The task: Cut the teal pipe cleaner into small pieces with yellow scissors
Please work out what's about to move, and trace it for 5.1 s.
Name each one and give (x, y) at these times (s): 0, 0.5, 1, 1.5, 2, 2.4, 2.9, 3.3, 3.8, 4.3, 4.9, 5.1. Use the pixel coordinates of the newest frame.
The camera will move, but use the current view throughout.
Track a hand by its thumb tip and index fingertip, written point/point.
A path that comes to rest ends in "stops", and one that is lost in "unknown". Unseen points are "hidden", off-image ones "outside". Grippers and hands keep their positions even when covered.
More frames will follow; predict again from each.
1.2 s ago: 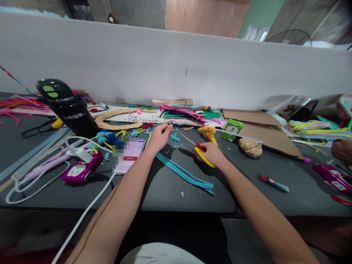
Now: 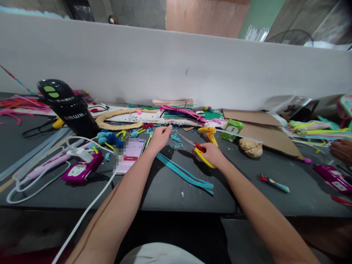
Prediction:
small teal pipe cleaner piece: (171, 128) (171, 128) (171, 128) (171, 128) (171, 128) (171, 128) (171, 128) (171, 128) (171, 128) (171, 128) (169, 129) (164, 131)
left hand: (172, 126)/(167, 136) (173, 126)/(168, 136) (173, 126)/(167, 136) (173, 126)/(168, 136) (173, 126)/(168, 136) (173, 126)/(168, 136) (173, 126)/(168, 136) (173, 126)/(169, 137) (173, 126)/(169, 137) (174, 126)/(169, 137) (171, 128)/(165, 137) (167, 131)/(163, 139)

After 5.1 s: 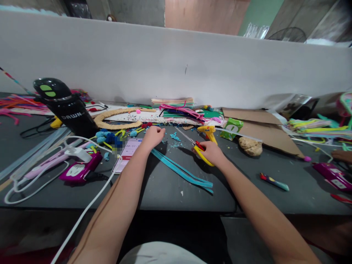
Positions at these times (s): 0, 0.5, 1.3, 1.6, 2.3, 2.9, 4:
small teal pipe cleaner piece: hidden hidden (172, 137) (172, 137) (169, 135) (169, 129) (170, 129)
left hand: (166, 130)/(162, 138) (159, 133)/(157, 135) (171, 138)/(171, 136) (172, 138)/(172, 137) (169, 135)/(169, 136) (170, 129)/(170, 133) (171, 131)/(171, 133)

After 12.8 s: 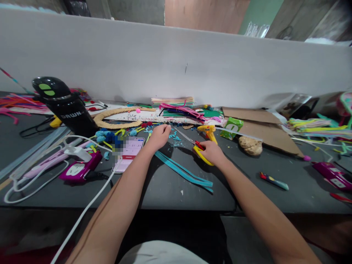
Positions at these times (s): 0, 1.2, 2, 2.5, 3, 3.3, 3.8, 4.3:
left hand: (171, 127)/(168, 135) (171, 129)/(171, 133) (171, 129)/(171, 132) (171, 130)/(171, 132) (171, 129)/(171, 132) (171, 129)/(171, 132) (170, 129)/(170, 132) (161, 135)/(157, 139)

